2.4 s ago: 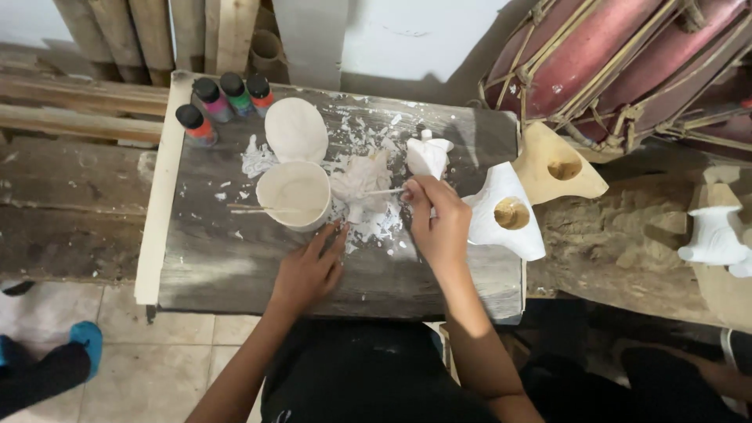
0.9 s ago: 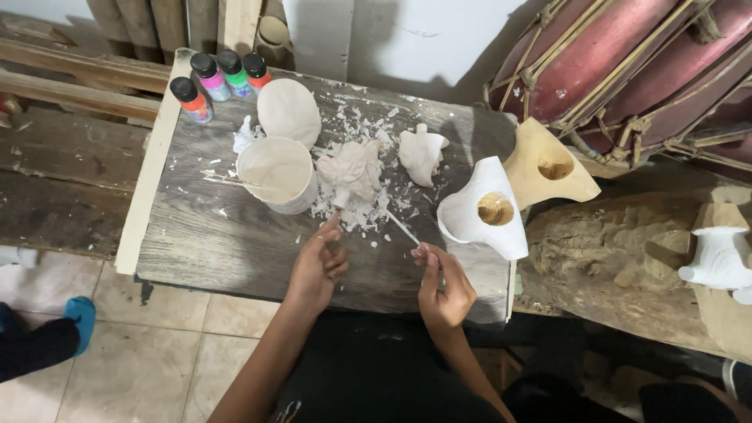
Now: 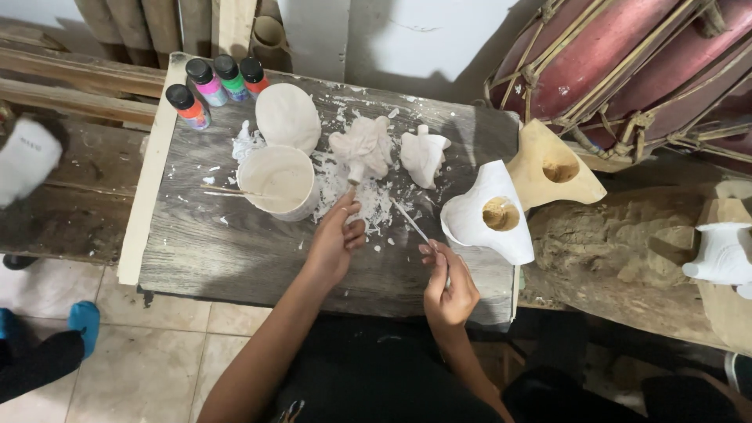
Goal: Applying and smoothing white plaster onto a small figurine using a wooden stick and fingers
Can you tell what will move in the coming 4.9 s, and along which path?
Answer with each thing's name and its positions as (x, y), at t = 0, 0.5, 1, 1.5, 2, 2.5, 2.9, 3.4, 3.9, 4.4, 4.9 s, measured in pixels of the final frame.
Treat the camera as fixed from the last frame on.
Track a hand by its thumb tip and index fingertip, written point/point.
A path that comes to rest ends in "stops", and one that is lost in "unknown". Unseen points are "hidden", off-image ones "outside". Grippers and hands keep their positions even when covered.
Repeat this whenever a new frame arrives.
small plaster-coated wooden figurine head: (362, 147) (361, 144) (355, 145) (355, 143) (368, 141) (366, 163) (364, 197) (351, 200) (346, 195) (336, 193) (331, 196)
thin plaster-covered wooden stick: (412, 222) (409, 224) (407, 224) (407, 221) (406, 224) (407, 231) (415, 234) (401, 224) (381, 220) (377, 210) (355, 195)
left hand: (359, 206)/(355, 188) (348, 185)/(354, 191) (355, 175)/(351, 186) (352, 174)/(351, 184) (363, 174)/(357, 176) (360, 205)/(352, 199) (355, 241)/(345, 234) (344, 248)/(331, 247) (333, 248)/(318, 252) (322, 239)/(307, 238) (321, 242)/(308, 237)
right hand: (443, 252)/(433, 242) (441, 252)/(429, 242) (440, 247)/(426, 237) (441, 245)/(430, 234) (447, 249)/(435, 238) (447, 256)/(434, 245) (457, 264)/(442, 250) (445, 256)/(431, 241) (434, 239)/(416, 237) (430, 223)/(409, 226) (275, 179)/(276, 178)

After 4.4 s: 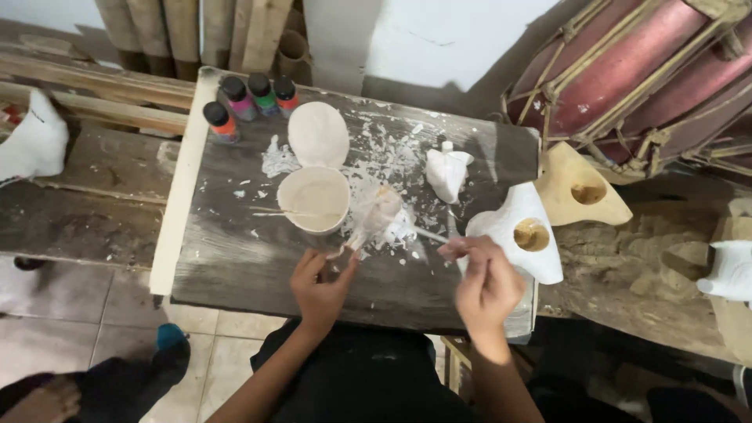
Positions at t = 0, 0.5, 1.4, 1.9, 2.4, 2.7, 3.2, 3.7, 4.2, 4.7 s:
thin plaster-covered wooden stick: (422, 233) (401, 219) (363, 193) (395, 244) (381, 247) (400, 240) (404, 241) (394, 251) (404, 245) (426, 241)
right hand: (476, 248)/(452, 249) (316, 198)/(315, 196) (417, 178)/(400, 184) (440, 237)/(420, 245) (429, 245)/(412, 254) (443, 258)/(429, 256) (450, 266)/(436, 261) (438, 268)/(424, 269) (448, 266)/(431, 261) (477, 262)/(455, 261)

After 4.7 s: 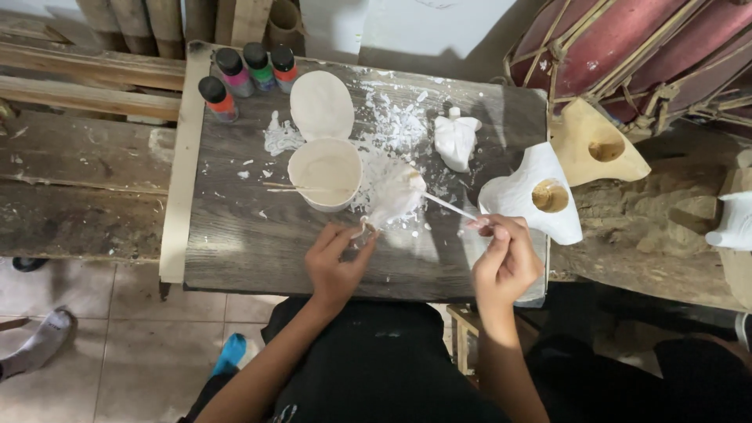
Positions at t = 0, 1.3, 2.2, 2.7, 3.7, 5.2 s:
thin plaster-covered wooden stick: (449, 207) (368, 150) (464, 207) (446, 219) (451, 221) (469, 214)
left hand: (373, 236)/(364, 231) (368, 233)/(355, 224) stops
right hand: (505, 223)/(480, 225) (411, 143)/(395, 118) (527, 215)/(500, 221) (502, 232)/(476, 233) (504, 233)/(479, 236) (524, 230)/(498, 234)

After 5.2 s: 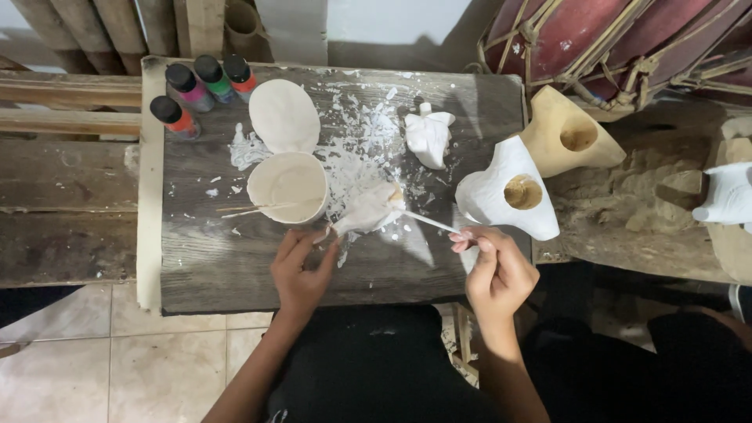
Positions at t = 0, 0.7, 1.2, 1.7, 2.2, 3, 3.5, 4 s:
small plaster-coated wooden figurine head: (370, 207) (370, 207) (371, 208) (372, 208) (372, 209) (359, 215) (348, 223) (363, 209)
thin plaster-covered wooden stick: (431, 221) (423, 217) (421, 216) (423, 210) (423, 201) (315, 181) (316, 172) (317, 164)
right hand: (486, 236)/(463, 239) (469, 221)/(446, 228) (466, 221)/(445, 228) (468, 211)/(447, 218) (469, 207)/(447, 211) (337, 174)/(327, 172) (295, 187)/(298, 193) (357, 141)/(344, 148)

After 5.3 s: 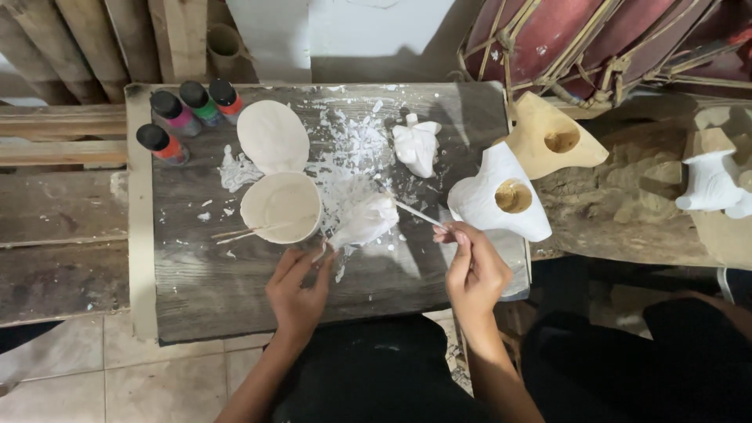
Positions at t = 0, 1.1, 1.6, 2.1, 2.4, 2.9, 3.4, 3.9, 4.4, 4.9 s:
thin plaster-covered wooden stick: (418, 214) (425, 215) (424, 227) (426, 227) (425, 230) (417, 233) (421, 228) (428, 223) stops
left hand: (334, 253)/(326, 249) (329, 252)/(323, 245) (331, 251)/(324, 247) (330, 250)/(324, 246) (331, 250)/(325, 244) (332, 251)/(326, 247) (330, 250)/(324, 248) (333, 250)/(326, 247) (338, 255)/(332, 251) (351, 270)/(346, 269)
right hand: (466, 228)/(446, 227) (472, 227)/(452, 229) (470, 238)/(450, 239) (474, 236)/(454, 238) (473, 241)/(452, 242) (469, 243)/(446, 247) (471, 241)/(447, 242) (478, 239)/(457, 236) (471, 237)/(452, 234) (479, 234)/(459, 233)

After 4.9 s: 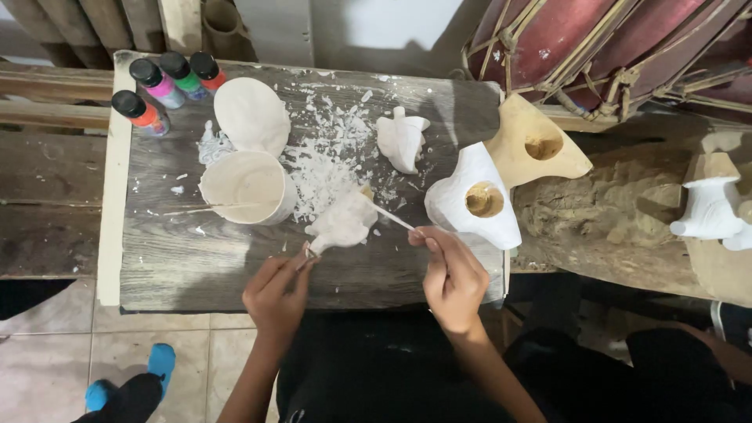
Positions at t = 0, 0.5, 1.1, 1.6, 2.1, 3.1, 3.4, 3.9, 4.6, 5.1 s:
small plaster-coated wooden figurine head: (344, 220) (345, 224) (341, 219) (331, 221) (324, 221) (318, 226) (319, 234) (328, 228) (331, 234) (332, 197)
thin plaster-covered wooden stick: (390, 216) (399, 223) (395, 223) (374, 229) (355, 230) (347, 230) (352, 237) (353, 248) (362, 252) (365, 230)
left hand: (312, 259)/(307, 258) (317, 259)/(312, 260) (305, 255)/(298, 257) (291, 260)/(283, 255) (282, 257)/(276, 249) (310, 256)/(284, 233) (298, 204)/(300, 192) (303, 203)/(335, 181) (319, 214)/(320, 197) (344, 178)/(330, 155)
right hand: (436, 235)/(416, 232) (443, 240)/(426, 236) (439, 241)/(418, 236) (429, 251)/(406, 247) (408, 255)/(386, 253) (398, 251)/(376, 249) (399, 264)/(381, 257) (396, 282)/(380, 272) (406, 289)/(388, 276) (407, 270)/(390, 252)

